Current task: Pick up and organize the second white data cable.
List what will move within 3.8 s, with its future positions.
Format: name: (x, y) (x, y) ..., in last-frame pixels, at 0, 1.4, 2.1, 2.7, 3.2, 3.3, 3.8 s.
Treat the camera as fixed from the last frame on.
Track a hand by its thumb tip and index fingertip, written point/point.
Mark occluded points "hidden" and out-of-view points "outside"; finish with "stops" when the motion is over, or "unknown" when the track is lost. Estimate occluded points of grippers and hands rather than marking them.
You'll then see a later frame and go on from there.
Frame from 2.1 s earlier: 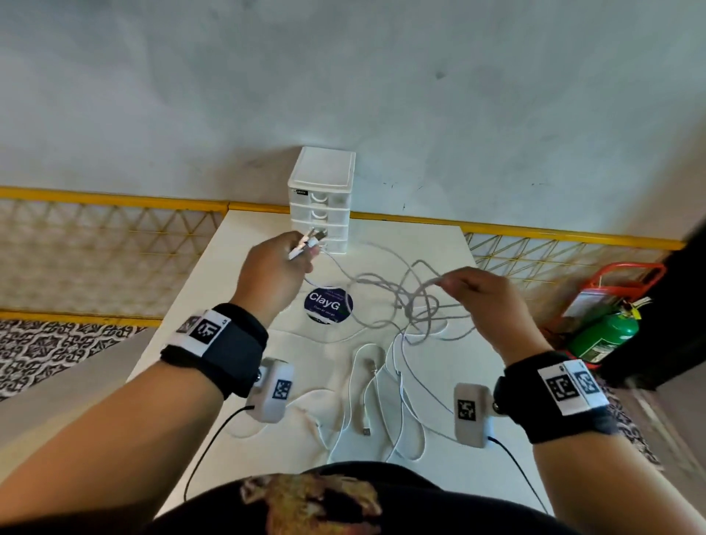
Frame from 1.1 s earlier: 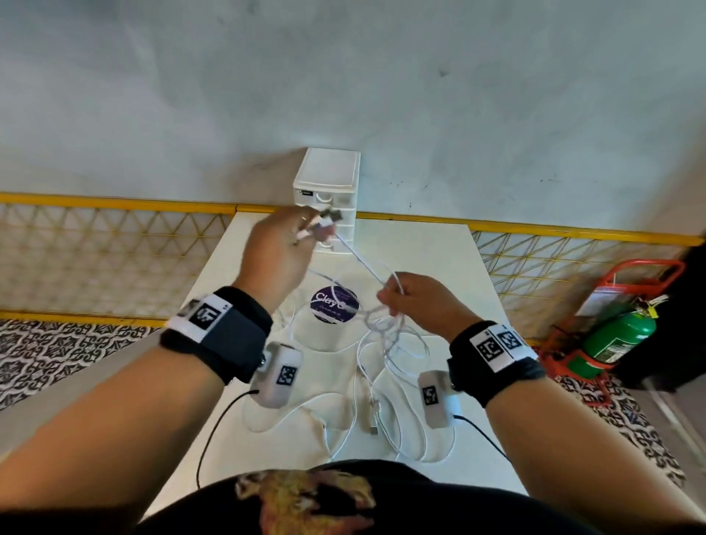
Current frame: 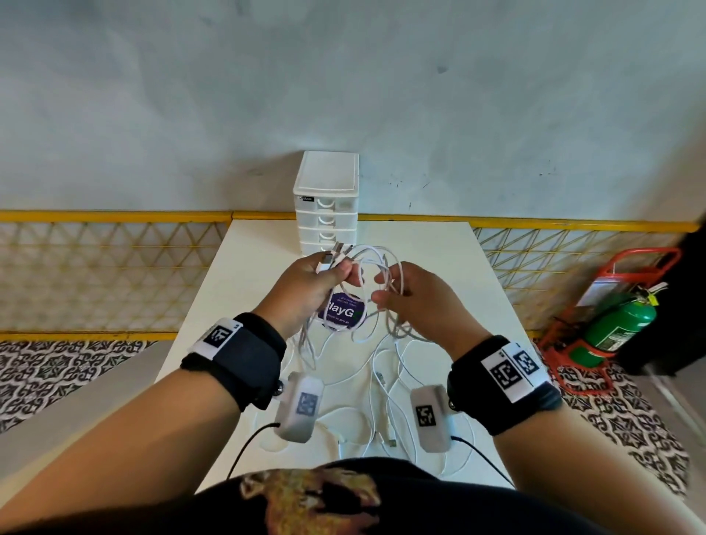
bunch of tangled white data cables: (359, 289) (331, 297) (329, 306) (341, 298) (345, 302) (341, 302) (345, 331)
left hand: (347, 257)/(356, 273) (294, 261)/(302, 280) (322, 256)/(333, 281) (318, 249)/(328, 270) (336, 262)/(341, 286) (330, 263)/(337, 287) (369, 294)/(364, 276)
right hand: (373, 294)/(379, 282) (434, 284)/(421, 294) (368, 302)/(373, 321) (394, 300)/(416, 283) (400, 305)/(409, 301) (405, 304)/(408, 296) (388, 290)/(369, 266)

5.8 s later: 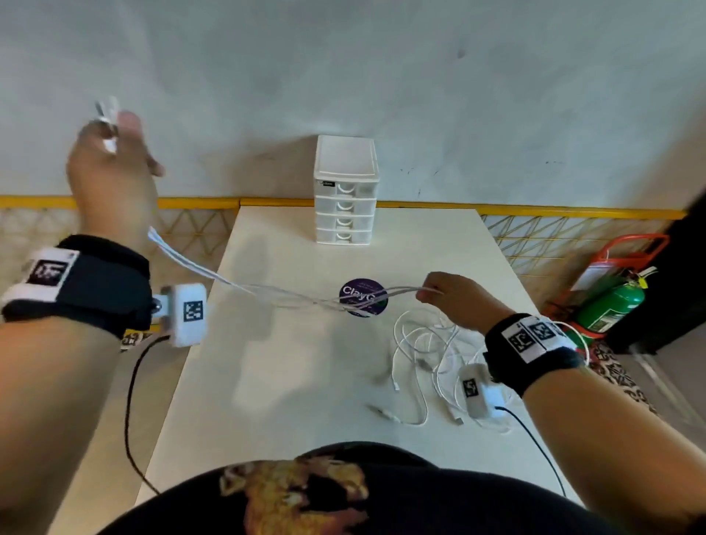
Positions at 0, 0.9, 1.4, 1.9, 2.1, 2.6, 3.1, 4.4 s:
bunch of tangled white data cables: (320, 300) (279, 308) (342, 348) (346, 270) (345, 268) (370, 283) (412, 312) (354, 299)
left hand: (126, 104)/(139, 132) (165, 227)/(174, 251) (343, 302)/(343, 313) (276, 225)/(279, 246) (270, 225)/(275, 244) (253, 258)/(253, 271) (394, 295)/(401, 281) (344, 258)/(344, 262)
right hand: (419, 293)/(428, 302) (419, 304)/(413, 316) (337, 294)/(337, 307) (430, 302)/(426, 304) (442, 297)/(442, 301) (461, 323)/(461, 311) (418, 301)/(416, 284) (368, 271)/(358, 270)

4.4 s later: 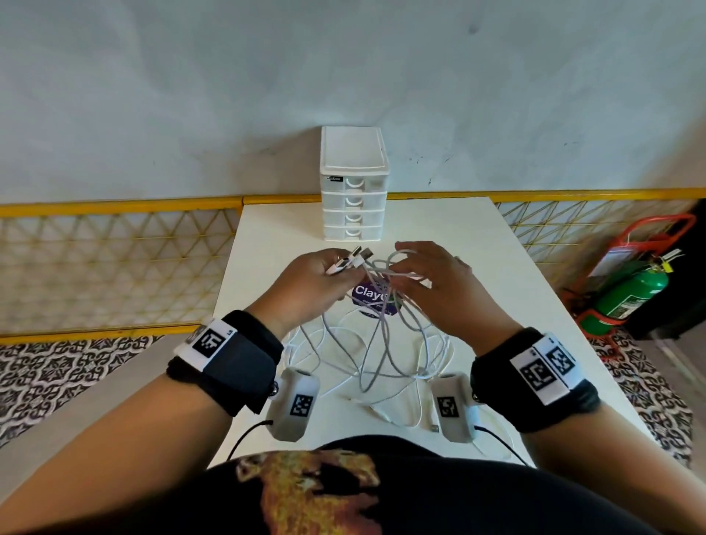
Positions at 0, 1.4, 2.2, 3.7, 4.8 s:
bunch of tangled white data cables: (375, 309) (343, 314) (345, 302) (339, 288) (384, 260)
left hand: (363, 264)/(362, 269) (343, 239)/(331, 250) (323, 243)/(327, 248) (338, 254)/(345, 218) (315, 257)/(298, 240)
right hand: (390, 278)/(379, 277) (355, 284)/(357, 268) (403, 260)/(377, 227) (325, 302)/(337, 254) (457, 212)/(434, 218)

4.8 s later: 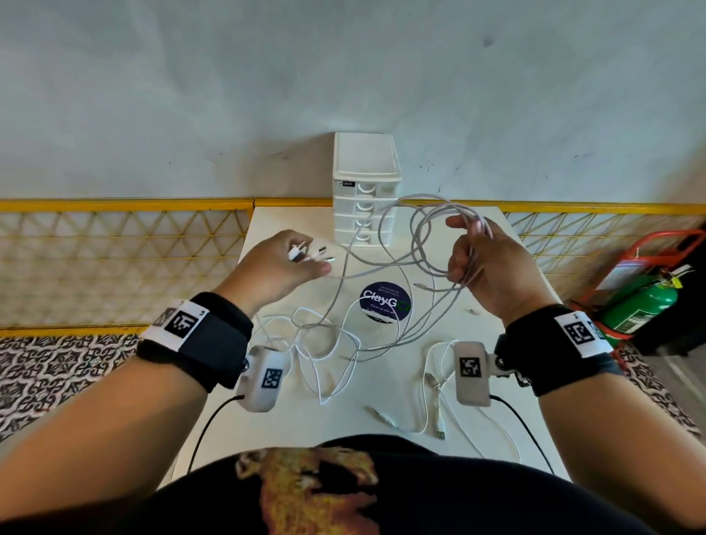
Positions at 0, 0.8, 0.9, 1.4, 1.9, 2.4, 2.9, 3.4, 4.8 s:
bunch of tangled white data cables: (397, 265) (402, 249) (403, 253) (426, 266) (420, 275) (417, 292) (408, 298) (364, 287) (410, 296)
left hand: (329, 259)/(312, 242) (335, 273)/(342, 274) (346, 278)/(354, 279) (275, 238)/(281, 254) (306, 262)/(319, 256) (369, 258)/(372, 271) (403, 289)/(382, 269) (328, 248)/(320, 247) (376, 241)/(385, 239)
right hand: (471, 219)/(448, 225) (482, 195)/(457, 201) (488, 192)/(463, 198) (532, 230)/(520, 238) (506, 230)/(494, 240) (478, 260)/(469, 254) (440, 253)/(453, 259) (469, 307)/(477, 314) (471, 303)/(447, 307)

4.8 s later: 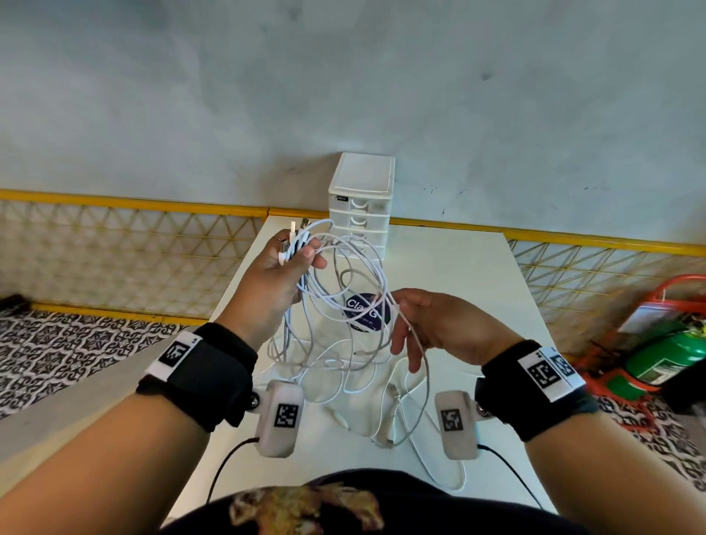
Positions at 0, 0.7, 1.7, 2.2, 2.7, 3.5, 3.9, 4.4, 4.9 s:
bunch of tangled white data cables: (336, 292) (339, 305) (357, 293) (340, 287) (291, 265) (349, 299) (368, 273) (364, 283) (355, 295)
left hand: (308, 240)/(315, 239) (316, 249)/(321, 250) (341, 240)/(348, 241) (324, 240)/(332, 242) (264, 202)/(270, 208) (321, 240)/(319, 240) (350, 272)/(339, 263) (287, 234)/(295, 245) (318, 233)/(316, 255)
right hand: (395, 306)/(375, 307) (421, 283)/(407, 288) (378, 289)/(393, 269) (339, 274)/(362, 251) (372, 258)/(349, 295) (381, 244)/(369, 238) (413, 224)/(413, 210) (417, 255)/(410, 242) (377, 249)/(373, 255)

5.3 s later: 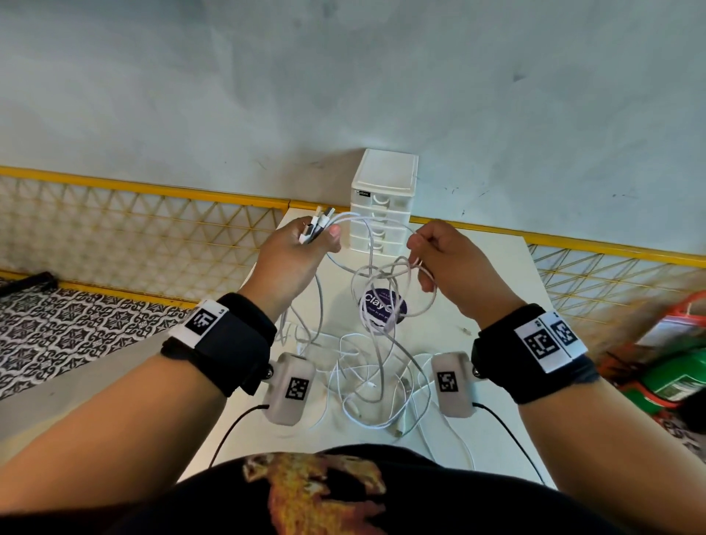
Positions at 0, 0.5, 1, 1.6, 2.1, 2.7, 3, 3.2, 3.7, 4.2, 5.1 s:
bunch of tangled white data cables: (373, 287) (367, 287) (325, 268) (308, 260) (293, 243) (297, 221) (289, 226) (280, 235) (266, 297) (246, 277) (269, 321)
left hand: (336, 220)/(337, 237) (364, 262)/(354, 251) (310, 222)/(299, 217) (279, 209)/(293, 223) (276, 213)/(292, 207) (285, 210)/(301, 187) (287, 214)/(300, 191) (268, 210)/(280, 201) (220, 193)/(217, 212) (236, 188)/(226, 200) (277, 190)/(285, 186)
right hand: (414, 240)/(414, 250) (382, 221)/(379, 221) (439, 311)/(433, 309) (387, 260)/(372, 267) (345, 264)/(334, 265) (316, 225)/(326, 246) (291, 235)/(290, 246) (255, 250)/(277, 269) (316, 247)/(309, 265) (336, 229)/(330, 253) (326, 294)/(338, 294)

